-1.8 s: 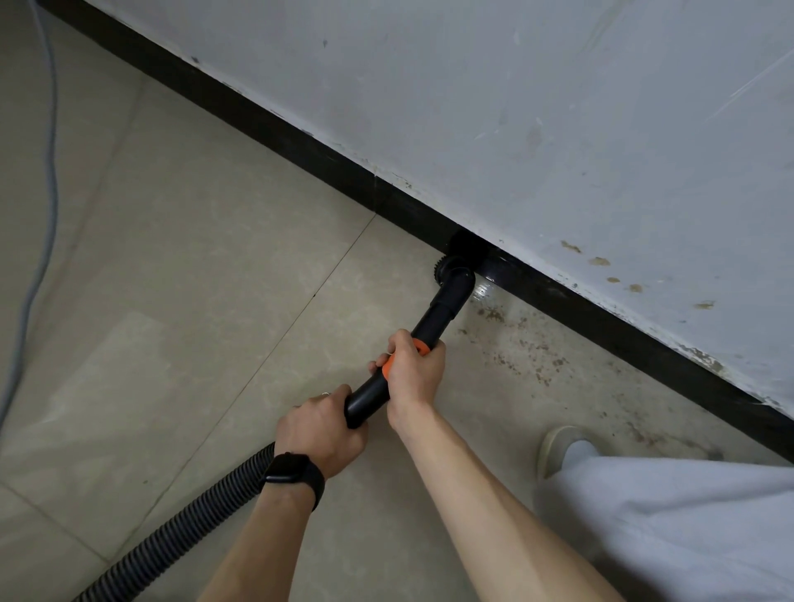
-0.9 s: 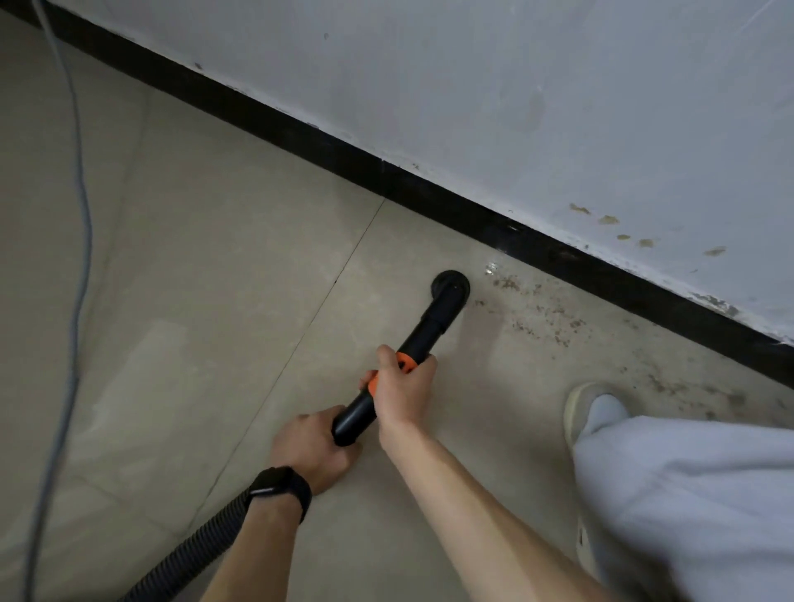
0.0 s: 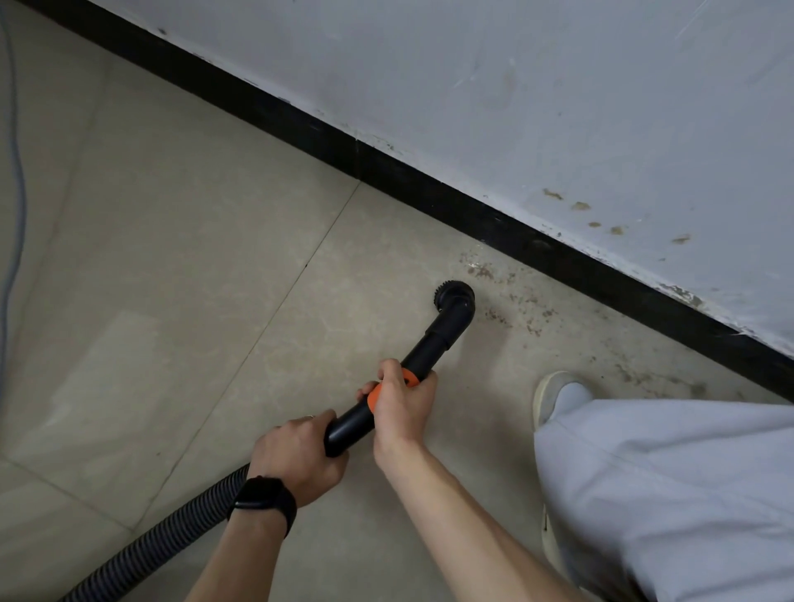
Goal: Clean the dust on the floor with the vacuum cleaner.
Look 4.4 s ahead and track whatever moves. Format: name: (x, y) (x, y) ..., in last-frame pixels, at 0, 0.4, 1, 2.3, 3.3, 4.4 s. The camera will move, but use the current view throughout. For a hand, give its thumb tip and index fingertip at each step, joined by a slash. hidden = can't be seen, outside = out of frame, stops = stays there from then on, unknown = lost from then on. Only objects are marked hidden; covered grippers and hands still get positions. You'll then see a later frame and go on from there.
black vacuum hose and wand with orange collar: (392, 389) (403, 371) (421, 337) (396, 432) (431, 363) (380, 322)
left hand: (344, 445)/(333, 436) (358, 425)/(346, 418) (375, 395)/(367, 386) (343, 488)/(334, 476) (378, 417)/(370, 408) (346, 392)/(338, 389)
right hand: (382, 370)/(397, 363) (392, 349)/(406, 345) (413, 309)/(423, 319) (390, 413)/(406, 410) (416, 345)/(431, 344) (377, 284)/(389, 290)

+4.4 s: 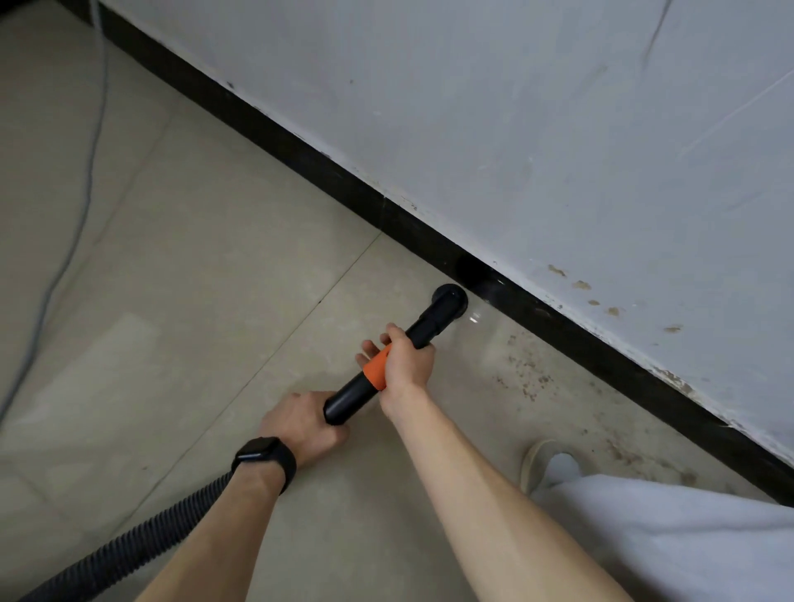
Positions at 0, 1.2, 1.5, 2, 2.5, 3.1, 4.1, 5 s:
black vacuum hose and wand with orange collar: (382, 366) (375, 494) (412, 467) (427, 446) (449, 419) (444, 389) (400, 470) (443, 469)
left hand: (339, 431)/(332, 426) (314, 532)/(307, 516) (356, 499)/(342, 483) (370, 477)/(356, 462) (394, 451)/(381, 440) (393, 428)/(382, 419) (338, 502)/(332, 492) (380, 497)/(369, 482)
right hand: (384, 329)/(395, 336) (396, 453)/(405, 464) (422, 428)/(429, 436) (432, 406)/(433, 415) (453, 380)/(452, 386) (447, 357)/(448, 362) (415, 436)/(418, 444) (445, 431)/(452, 438)

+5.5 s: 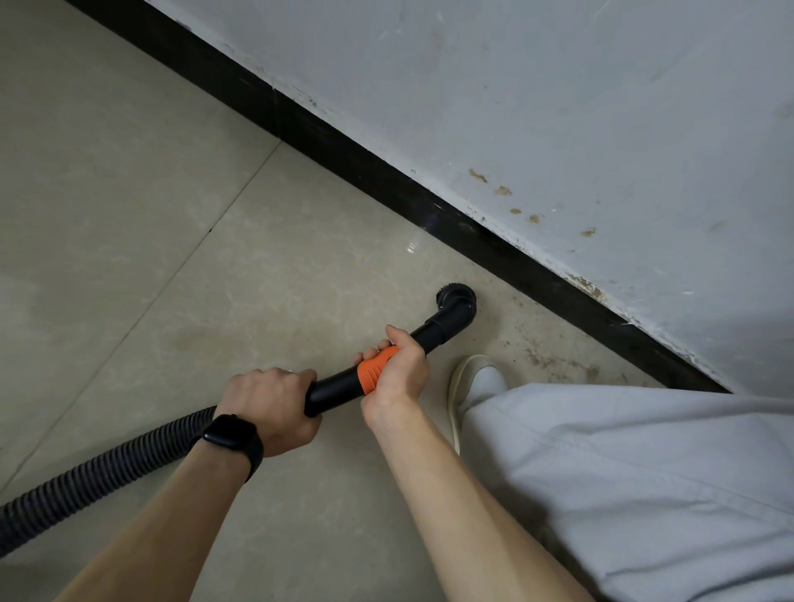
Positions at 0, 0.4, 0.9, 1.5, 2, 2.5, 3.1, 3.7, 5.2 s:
black vacuum hose and wand with orange collar: (378, 369) (399, 344) (363, 316) (233, 247) (239, 230) hidden hidden hidden hidden
left hand: (315, 405)/(303, 392) (337, 380)/(326, 371) (308, 362)/(295, 354) (211, 319)/(203, 318) (228, 320)/(221, 317) unknown
right hand: (377, 332)/(384, 338) (397, 308)/(400, 315) (358, 280)/(366, 285) (211, 216)/(224, 218) (194, 222)/(210, 229) unknown

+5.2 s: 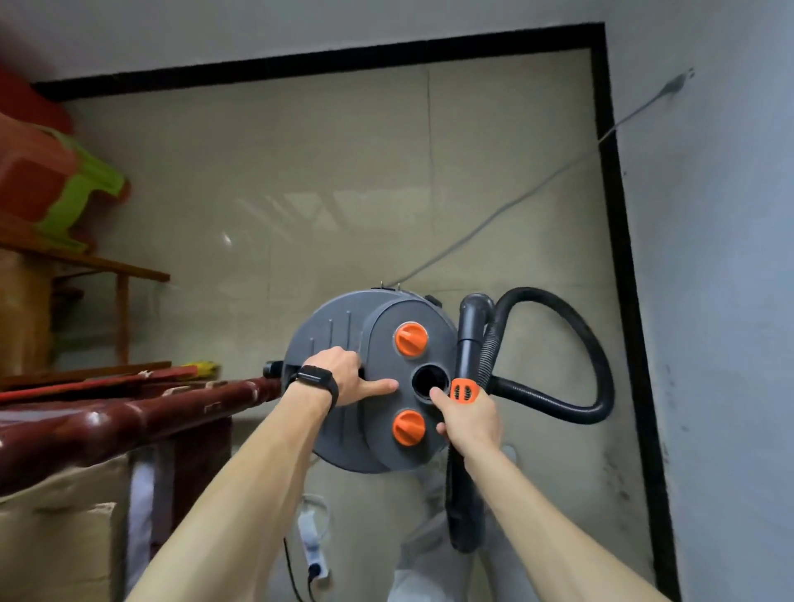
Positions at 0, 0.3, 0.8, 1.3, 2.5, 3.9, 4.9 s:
black vacuum hose and wand with orange collar: (464, 392) (404, 365) (413, 362) outside (549, 505) (575, 449) (588, 436)
grey vacuum canister with orange knobs: (370, 380) (320, 355) (319, 342) (475, 442) stops
left hand: (400, 386)/(351, 388) (343, 355)/(296, 358) (331, 346)/(294, 318) (531, 574)/(572, 534) (513, 509)/(510, 501) (538, 452)/(533, 446) (549, 448)/(546, 441)
right hand: (434, 387)/(447, 401) (377, 359)/(395, 370) (382, 360)/(400, 371) outside (561, 488)/(556, 492) (572, 432)/(569, 440) (578, 423)/(580, 430)

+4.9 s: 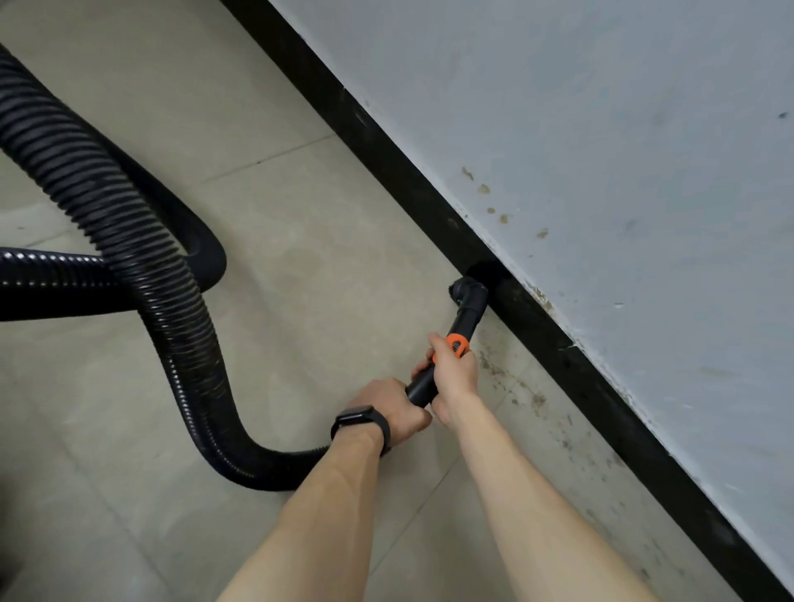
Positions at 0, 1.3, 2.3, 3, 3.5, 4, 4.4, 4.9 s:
black vacuum hose and wand with orange collar: (453, 349) (432, 457) (461, 399) (464, 366) (441, 334) (430, 362) (407, 422) (433, 444)
left hand: (420, 420)/(407, 414) (363, 539)/(350, 523) (404, 437)/(397, 419) (409, 412)/(414, 399) (406, 405)/(407, 383) (386, 439)/(392, 418) (344, 489)/(346, 459) (366, 499)/(368, 477)
right hand: (427, 341)/(437, 350) (407, 433)/(413, 441) (436, 388)/(450, 389) (442, 359)/(456, 360) (427, 335)/(441, 332) (413, 359)/(430, 359) (405, 394)/(411, 413) (423, 428)/(435, 429)

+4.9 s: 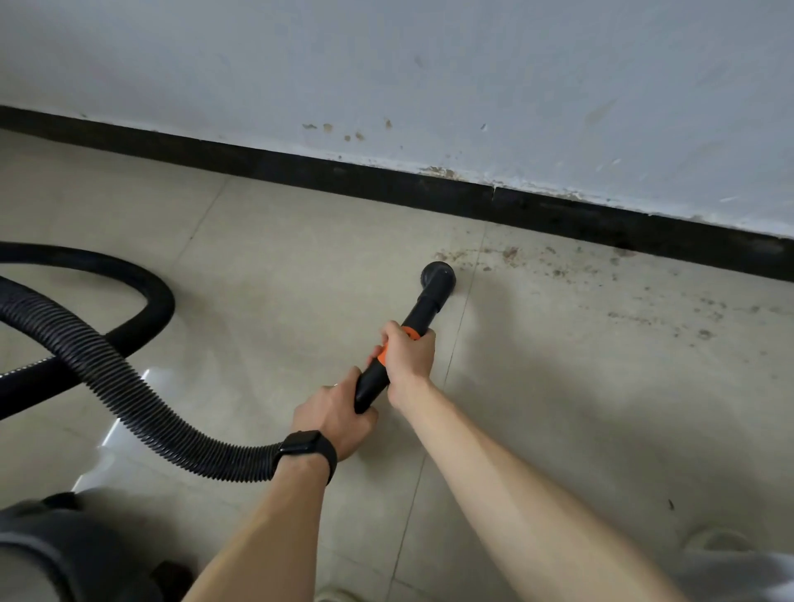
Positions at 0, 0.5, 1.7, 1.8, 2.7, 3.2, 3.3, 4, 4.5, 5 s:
black vacuum hose and wand with orange collar: (399, 343) (411, 326) (413, 282) (407, 280) (393, 379) (423, 459) (397, 482) (537, 493) (495, 418) (468, 409)
left hand: (366, 408)/(358, 393) (379, 390)/(371, 377) (391, 340)/(384, 327) (384, 341)/(378, 326) (359, 445)/(354, 426) (368, 494)/(369, 478) (340, 510)/(344, 493) (471, 478)/(481, 466) (439, 434)/(442, 418) (412, 427)/(418, 411)
right hand: (384, 336)/(399, 331) (392, 324)/(405, 317) (400, 282)/(411, 273) (393, 280)/(404, 273) (386, 367)/(400, 365) (436, 425)/(447, 435) (415, 447)/(425, 464) (560, 468)/(552, 484) (513, 390)/(518, 408) (488, 382)/(492, 395)

